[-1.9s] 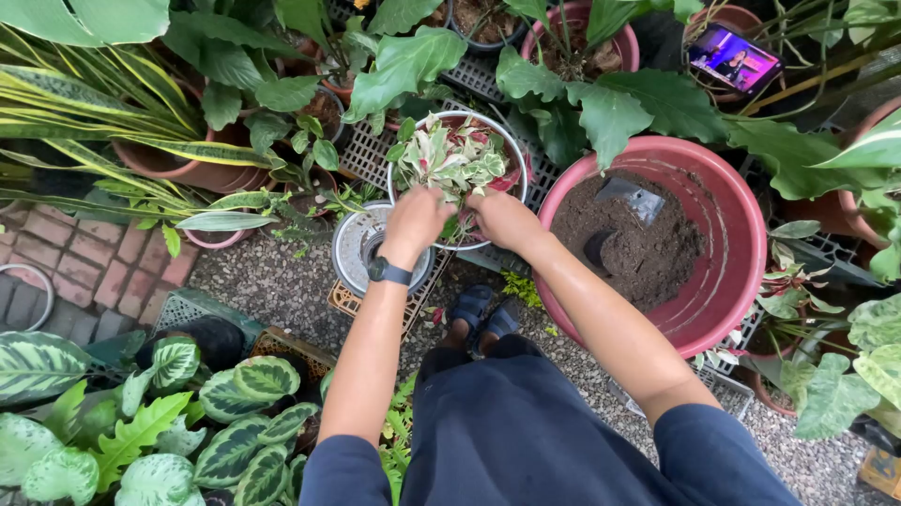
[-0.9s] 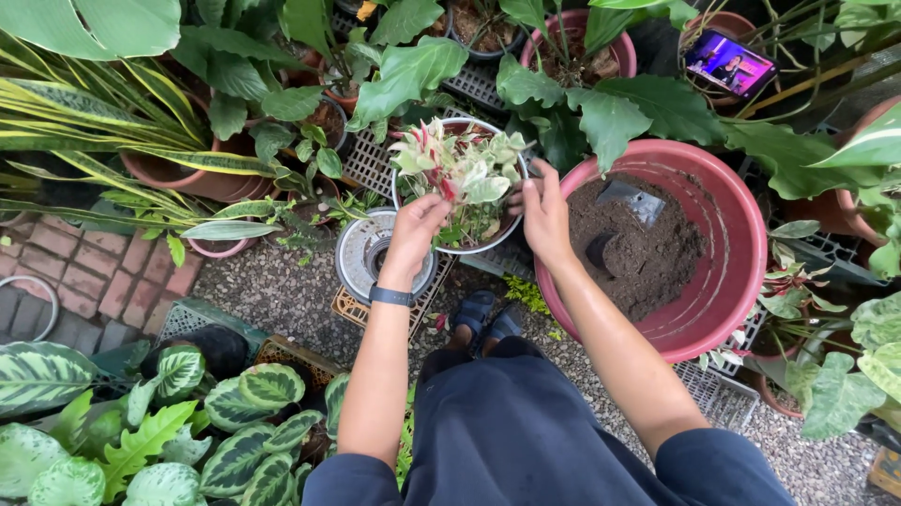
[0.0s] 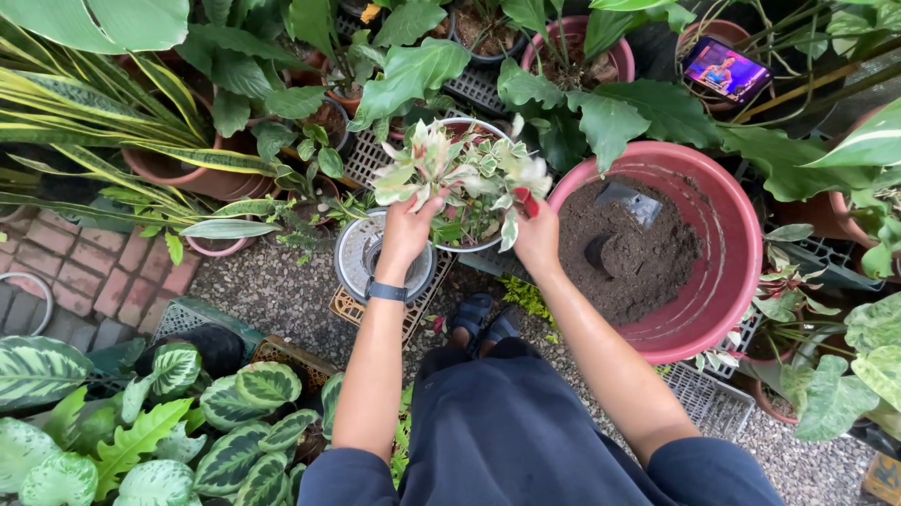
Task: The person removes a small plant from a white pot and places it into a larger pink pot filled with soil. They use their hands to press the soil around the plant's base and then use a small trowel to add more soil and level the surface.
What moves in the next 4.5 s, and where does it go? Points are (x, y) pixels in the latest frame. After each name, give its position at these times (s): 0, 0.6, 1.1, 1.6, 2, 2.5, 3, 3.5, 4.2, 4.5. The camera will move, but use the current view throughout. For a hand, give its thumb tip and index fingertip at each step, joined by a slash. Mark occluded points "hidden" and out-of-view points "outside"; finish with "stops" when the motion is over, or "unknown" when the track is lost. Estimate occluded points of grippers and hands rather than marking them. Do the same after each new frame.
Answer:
variegated plant cutting with red stem: (421, 167) (438, 163) (525, 184) (556, 201) (584, 206) (623, 212) (641, 235) (656, 264) (640, 232) (625, 228)
gray rectangular plastic basket: (703, 403) (703, 403) (703, 403) (703, 403) (703, 403) (703, 403) (731, 427) stops
left hand: (440, 202)/(443, 190) (461, 206)/(463, 189) (533, 232)/(530, 219) (560, 228)/(564, 220) (585, 237)/(584, 223) (624, 247)/(627, 240) (631, 265)/(636, 255) (647, 292)/(650, 281) (641, 253)/(635, 243) (623, 248)/(623, 237)
right hand: (507, 205)/(510, 193) (512, 199)/(511, 184) (544, 215)/(545, 209) (588, 229)/(588, 218) (613, 237)/(608, 229) (645, 259)/(649, 253) (719, 416)/(720, 409) (650, 307)/(657, 289) (625, 270)/(630, 255) (617, 265)/(620, 247)

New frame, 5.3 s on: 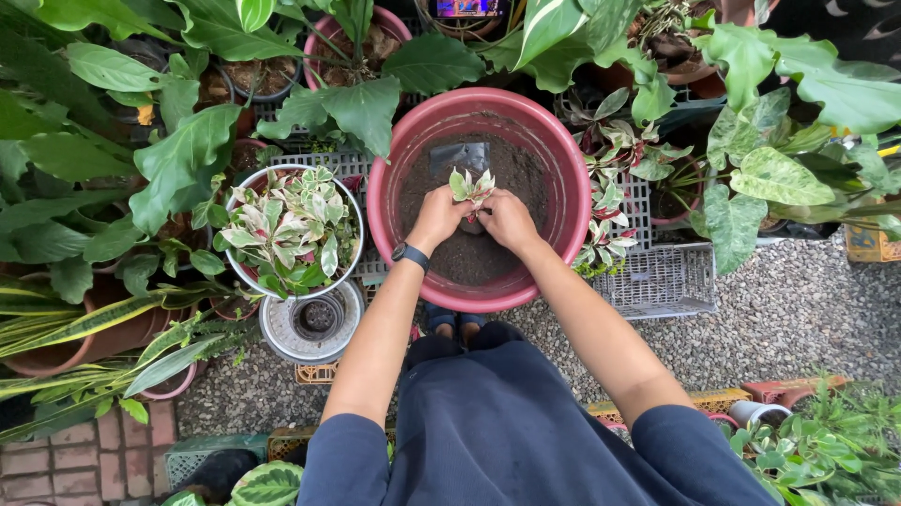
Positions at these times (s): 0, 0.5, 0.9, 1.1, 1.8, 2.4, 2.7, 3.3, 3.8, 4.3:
variegated plant cutting with red stem: (472, 190) (474, 212) (473, 210) (476, 205) (467, 200) stops
left hand: (474, 204)/(474, 191) (447, 219)/(460, 200) (461, 216)/(465, 208) (465, 210)/(467, 208) (458, 208)/(459, 200) (456, 208)/(463, 192) (463, 206)/(469, 197) (459, 216)/(463, 204) (448, 217)/(456, 195) (457, 213)/(461, 203)
right hand: (482, 215)/(476, 207) (492, 224)/(488, 207) (485, 217)/(482, 202) (486, 219)/(482, 200) (484, 213)/(477, 202) (492, 214)/(481, 195) (493, 212)/(494, 196) (486, 221)/(479, 205) (491, 197)/(483, 185) (482, 217)/(476, 203)

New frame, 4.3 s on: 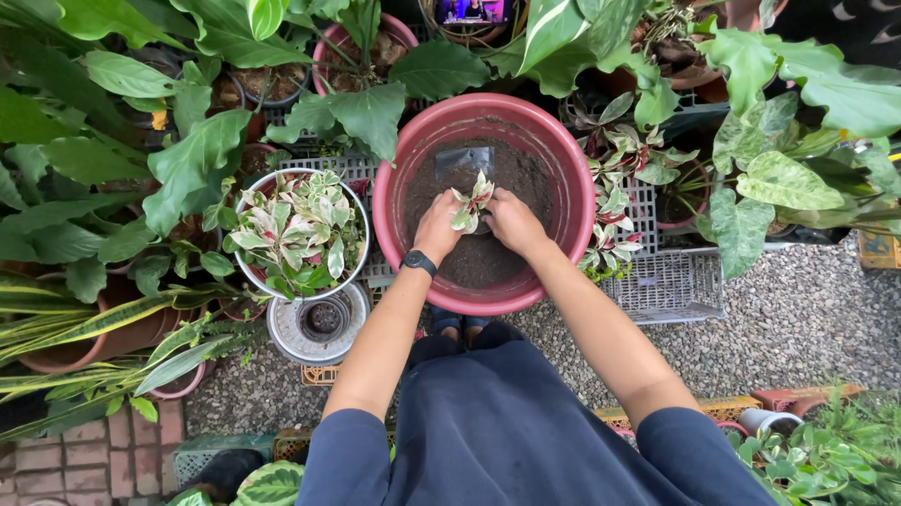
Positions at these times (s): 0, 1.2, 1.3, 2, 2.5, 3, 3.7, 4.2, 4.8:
left hand: (462, 218)/(466, 207) (450, 229)/(465, 210) (450, 222)/(463, 209) (457, 231)/(475, 212) (458, 212)/(452, 210) (461, 212)/(453, 213) (482, 226)/(479, 199) (484, 228)/(476, 202) (486, 207)/(483, 195)
right hand: (487, 221)/(481, 207) (500, 216)/(492, 211) (506, 215)/(497, 212) (495, 223)/(500, 233) (499, 209)/(506, 217) (498, 213)/(504, 220) (492, 213)/(499, 198) (468, 287)/(463, 270) (508, 211)/(501, 206)

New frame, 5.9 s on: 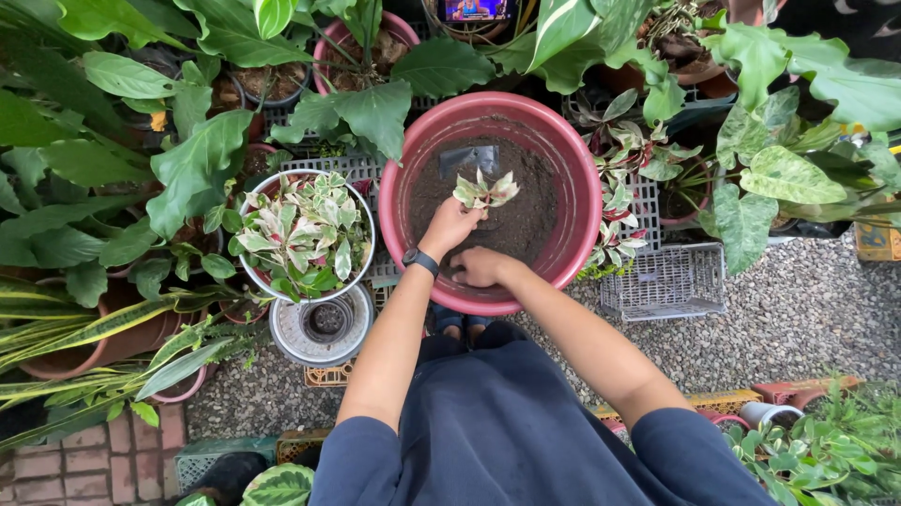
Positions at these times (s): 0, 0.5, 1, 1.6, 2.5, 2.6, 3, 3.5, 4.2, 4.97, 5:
right hand: (456, 281)/(452, 268) (523, 201)/(515, 197) (498, 191)/(476, 194) (490, 223)/(487, 202) (490, 222)/(481, 200) (490, 218)/(483, 201) (490, 217)/(483, 203) (495, 215)/(486, 199) (497, 204)/(482, 196) (491, 220)/(488, 199) (489, 223)/(486, 198)

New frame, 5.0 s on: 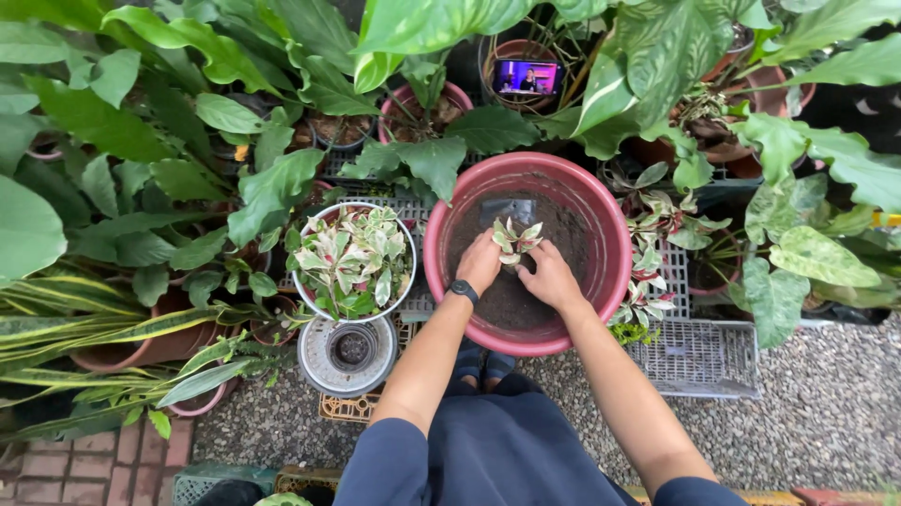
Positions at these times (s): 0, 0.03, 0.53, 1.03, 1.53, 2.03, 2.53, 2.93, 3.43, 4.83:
left hand: (498, 253)/(502, 243) (499, 251)/(503, 241) (498, 252)/(507, 243) (500, 254)/(514, 241) (509, 257)/(513, 249) (512, 257)/(516, 242) (510, 267)/(515, 248) (506, 259)/(511, 247) (494, 253)/(505, 244) (504, 251)/(493, 256)
right hand: (521, 267)/(520, 247) (519, 270)/(518, 246) (533, 255)/(528, 248) (535, 260)/(529, 250) (532, 259)/(529, 253) (529, 257)/(525, 250) (518, 274)/(520, 249) (525, 262)/(522, 253) (528, 264)/(522, 256) (533, 260)/(539, 251)

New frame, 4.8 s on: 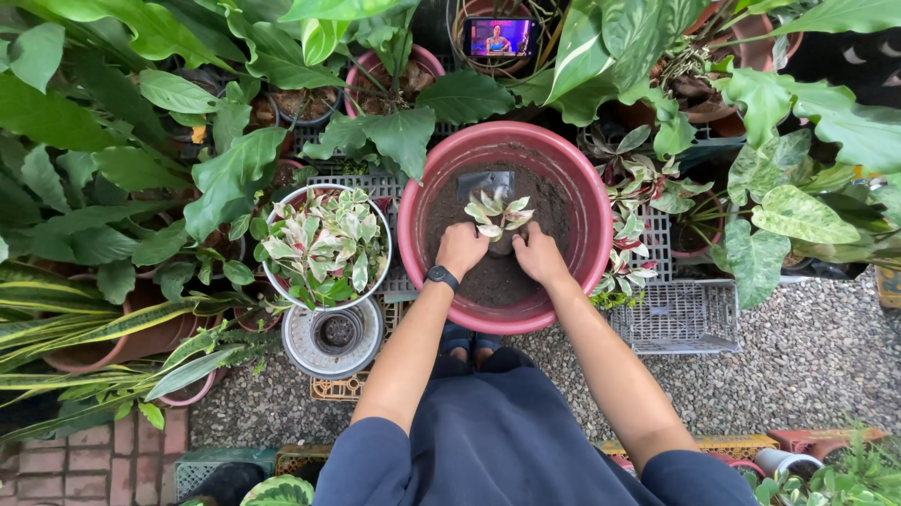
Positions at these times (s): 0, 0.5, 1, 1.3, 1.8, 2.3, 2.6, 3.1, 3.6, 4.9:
variegated plant cutting with red stem: (497, 215) (494, 217) (493, 219) (494, 223) (512, 216) (508, 233) (494, 222) (513, 230) (523, 227) (499, 218)
small black nursery pot: (500, 242) (500, 243) (500, 242) (497, 246) (512, 246) (515, 261) (502, 253) (515, 258) (526, 257) (504, 247)
left hand: (487, 229)/(476, 234) (486, 230)/(478, 234) (489, 230)/(480, 231) (484, 233)/(475, 243) (479, 256)/(472, 218) (531, 284)/(520, 227) (527, 273)/(513, 225) (534, 274)/(515, 212) (542, 282)/(536, 224) (525, 273)/(507, 213)
right hand: (517, 237)/(523, 226) (523, 237)/(522, 231) (517, 241)/(522, 236) (514, 239)/(513, 228) (536, 238)/(530, 226) (538, 246)/(532, 239) (548, 227)/(537, 217) (558, 216)/(520, 204) (557, 232)/(526, 223) (577, 216)/(551, 191)

